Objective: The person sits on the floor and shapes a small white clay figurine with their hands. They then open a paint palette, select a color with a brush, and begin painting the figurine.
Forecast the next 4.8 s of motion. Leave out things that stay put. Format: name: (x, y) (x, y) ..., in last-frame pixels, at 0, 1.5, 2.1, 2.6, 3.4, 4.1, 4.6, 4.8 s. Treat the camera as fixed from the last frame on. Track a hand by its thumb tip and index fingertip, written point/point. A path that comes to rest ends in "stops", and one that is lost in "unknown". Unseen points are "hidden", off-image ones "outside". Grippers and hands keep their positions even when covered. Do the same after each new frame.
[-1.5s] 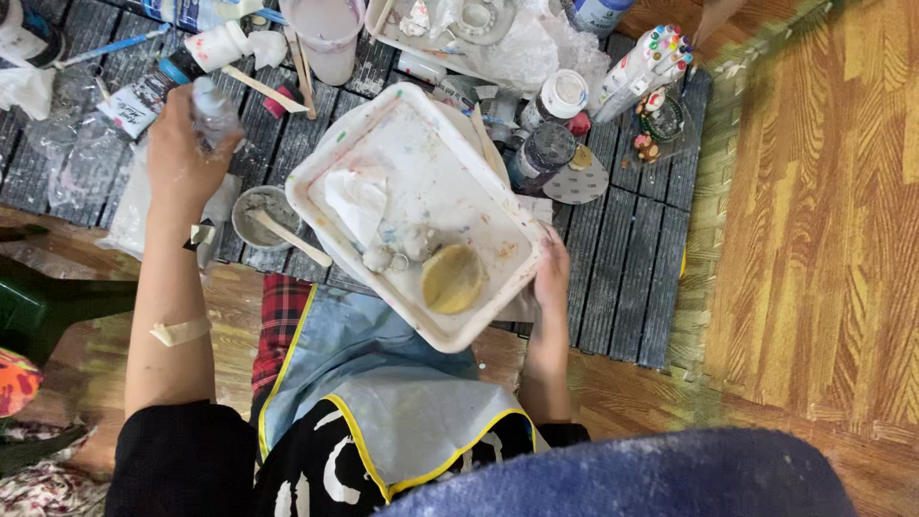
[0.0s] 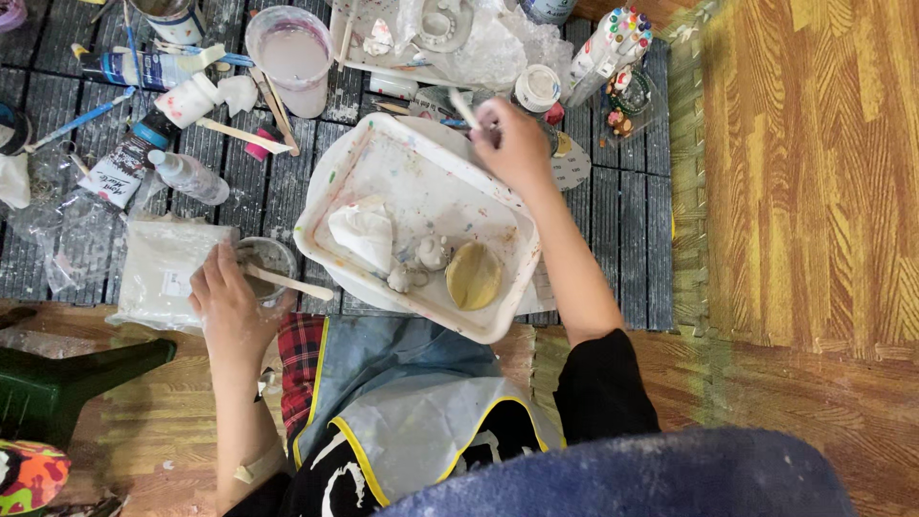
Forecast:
white paint-stained tray: (421, 225) (390, 217) (386, 237) (378, 236) (356, 229) stops
crumpled white tissue: (363, 231) (363, 231) (363, 231) (363, 231) (363, 231) (363, 231) (363, 231) (307, 265)
small cup of grey clay slip: (264, 269) (216, 268) stops
wooden sculpting tool: (465, 111) (562, 302) (562, 302) (562, 302) (562, 302) (562, 302) hidden hidden
left hand: (294, 297)/(225, 237) (403, 309)/(391, 289) (402, 322)/(389, 305) (414, 310)/(397, 298) (382, 329)/(365, 317) (361, 306)/(340, 270) (305, 278)/(277, 246) (294, 278)/(282, 257)
right hand: (476, 135)/(483, 120) (491, 287)/(517, 258) (503, 275)/(530, 255) (507, 275)/(531, 253) (459, 312)/(464, 304) (503, 312)/(536, 287) (507, 324)/(573, 285) (505, 324)/(560, 282)

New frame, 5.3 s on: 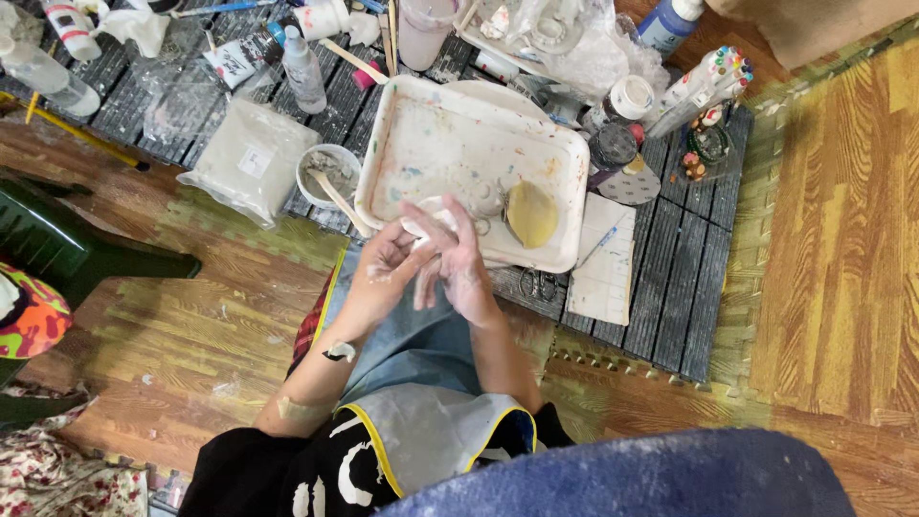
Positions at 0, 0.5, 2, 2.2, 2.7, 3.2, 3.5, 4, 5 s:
crumpled white tissue: (429, 221) (426, 245) (450, 249) (436, 241) (476, 260) (428, 233) (433, 242) (481, 229) (475, 247)
left hand: (427, 250)/(430, 235) (432, 266)/(432, 236) (444, 267)/(439, 239) (431, 263)/(412, 230) (461, 298)/(459, 262) (416, 251)/(390, 238) (428, 258)/(432, 234) (456, 267)/(460, 250) (458, 275)/(459, 259)
right hand: (474, 255)/(452, 195) (446, 257)/(440, 218) (467, 269)/(473, 233) (456, 263)/(446, 235) (463, 270)/(459, 276) (565, 276)/(521, 199) (566, 282)/(523, 199) (553, 309)/(530, 212) (467, 260)/(459, 246)

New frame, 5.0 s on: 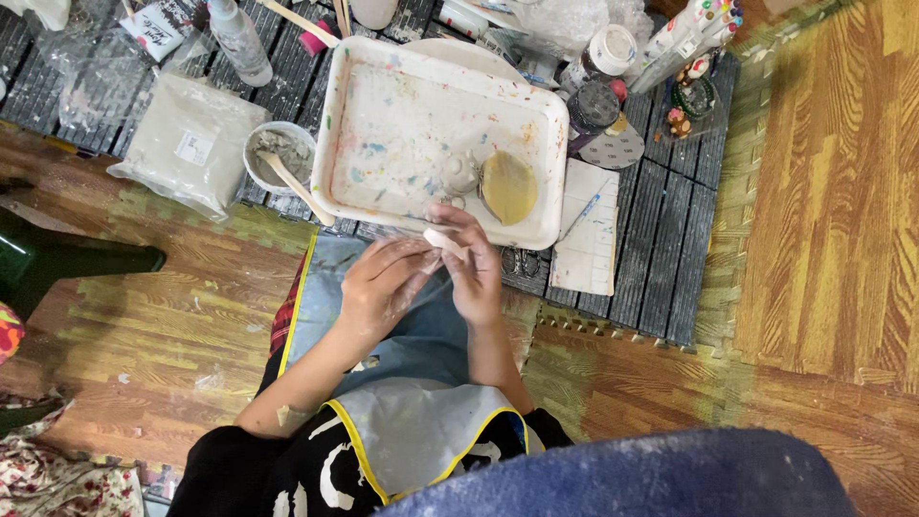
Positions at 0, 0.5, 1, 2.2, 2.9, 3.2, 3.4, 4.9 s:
white paint-stained tray: (439, 144) (439, 144) (439, 144) (459, 158) stops
crumpled white tissue: (445, 243) (290, 225) (292, 226) (300, 155) stops
small white clay figurine: hidden (439, 217) (439, 217) (439, 217) (487, 183) (461, 186) (447, 189) (419, 201)
left hand: (434, 268)/(434, 252) (291, 240)/(266, 237) (309, 222)/(301, 220) (292, 179)/(279, 151) (424, 290)/(428, 269) (424, 247)/(423, 225) (435, 220)/(427, 171) (411, 215)/(404, 197)
right hand: (444, 251)/(435, 236) (465, 277)/(459, 252) (471, 274)/(471, 258) (520, 241)/(532, 227) (495, 198)/(506, 160) (471, 190)/(464, 161) (453, 194)/(456, 156) (430, 209)/(440, 167)

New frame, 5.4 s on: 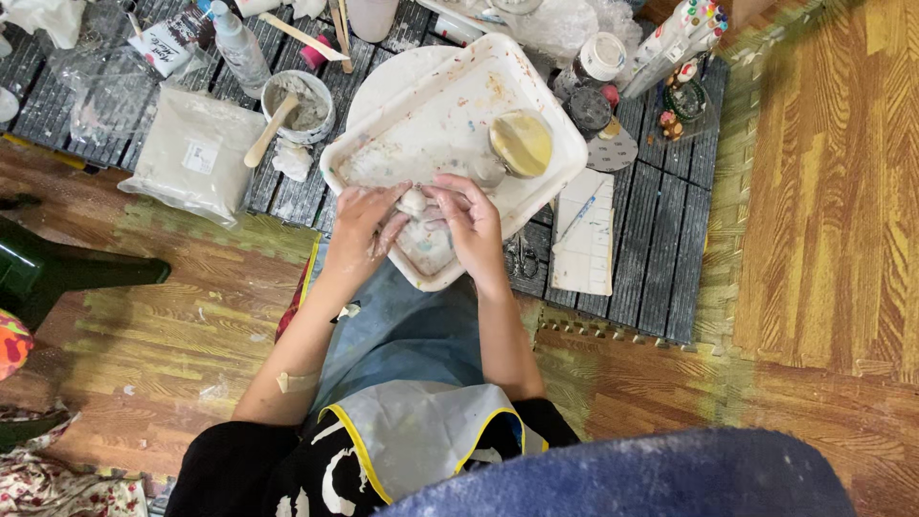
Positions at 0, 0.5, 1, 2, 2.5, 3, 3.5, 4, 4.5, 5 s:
small white clay figurine: (414, 201) (415, 207) (416, 209) (412, 211) (408, 204) (359, 146) (397, 198) (379, 163) (413, 204) (424, 205)
left hand: (409, 221)/(408, 184) (411, 225)/(412, 192) (414, 226)/(410, 196) (411, 225)/(404, 198) (407, 219)/(398, 192) (361, 166)/(351, 137) (398, 216)/(400, 185) (379, 187)/(374, 147) (416, 221)/(418, 198) (427, 223)/(430, 193)
right hand: (440, 199)/(437, 179) (422, 212)/(432, 182) (425, 209)/(435, 185) (431, 199)/(436, 166) (440, 215)/(458, 194) (518, 295)/(519, 271) (479, 291)/(478, 276) (448, 316)/(444, 294) (442, 309)/(445, 285) (455, 324)/(449, 296)

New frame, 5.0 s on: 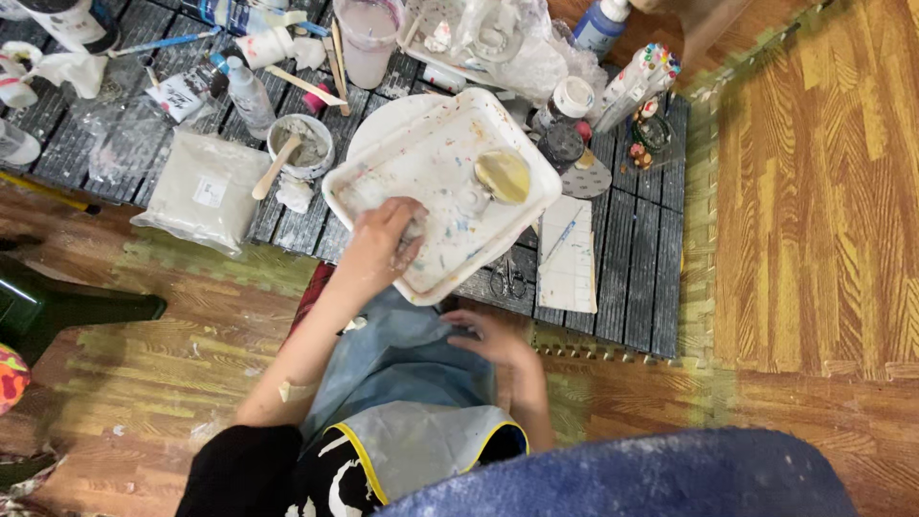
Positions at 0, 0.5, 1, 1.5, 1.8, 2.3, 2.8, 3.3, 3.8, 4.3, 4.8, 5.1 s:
small white clay figurine: (414, 227) (424, 234) (422, 227) (424, 225) (422, 224) (421, 225) (429, 233) (426, 232) (432, 234) (454, 236) (466, 238) (465, 240)
left hand: (417, 243)/(420, 215) (427, 253)/(433, 219) (415, 241)/(421, 213) (418, 243)/(419, 217) (416, 242)/(417, 215) (418, 246)/(413, 216) (429, 256)/(424, 217) (429, 254)/(416, 210) (431, 254)/(420, 221) (337, 217)/(304, 164) (283, 134)/(246, 86) (290, 133)/(234, 109)
right hand: (446, 344)/(439, 318) (456, 220)/(455, 207) (425, 234)/(426, 206) (423, 231)/(430, 207) (424, 233)/(434, 201) (427, 229)/(431, 212) (437, 225)/(439, 211) (431, 227)/(436, 207) (453, 224)/(456, 205) (444, 234)/(444, 208) (448, 238)/(447, 216) (449, 237)/(445, 217)

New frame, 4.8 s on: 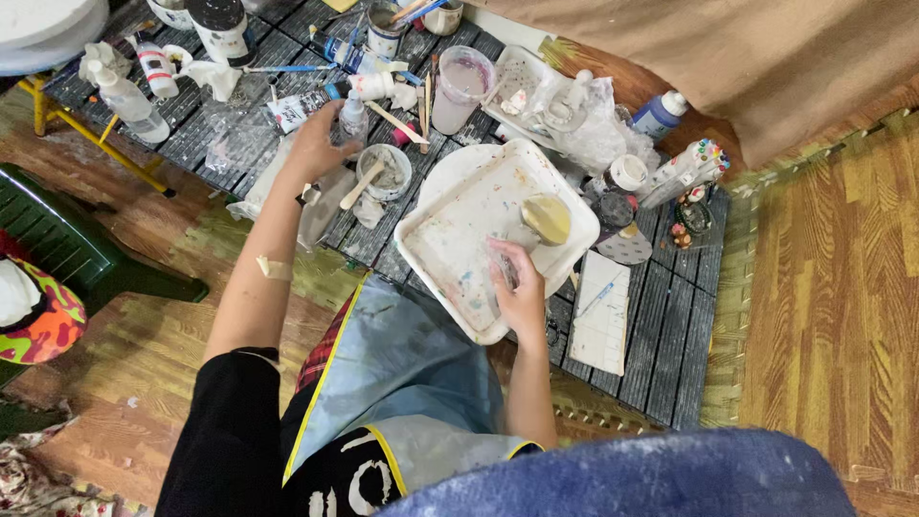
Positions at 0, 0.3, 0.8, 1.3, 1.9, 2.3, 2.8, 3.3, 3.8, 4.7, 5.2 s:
small white clay figurine: (505, 270) (504, 271) (503, 268) (504, 269) (499, 270) (492, 271) stops
small cup of grey clay slip: (383, 171) (383, 171) (383, 171) (383, 171) (399, 147) (404, 145) stops
left hand: (359, 147)/(340, 101) (366, 147)/(326, 118) (357, 161)/(342, 165) (376, 160)/(368, 150) (394, 182)/(366, 140) (410, 173)/(377, 127) (340, 162)/(356, 141) (402, 125)/(418, 98) (464, 79)/(462, 70) (458, 85)/(448, 81) (435, 59)/(433, 49)
right hand: (489, 266)/(492, 247) (491, 266)/(491, 246) (493, 263)/(491, 247) (492, 263)/(489, 250) (486, 260)/(485, 249) (479, 261)/(479, 250) (480, 261)/(483, 244) (480, 258)/(482, 245) stops

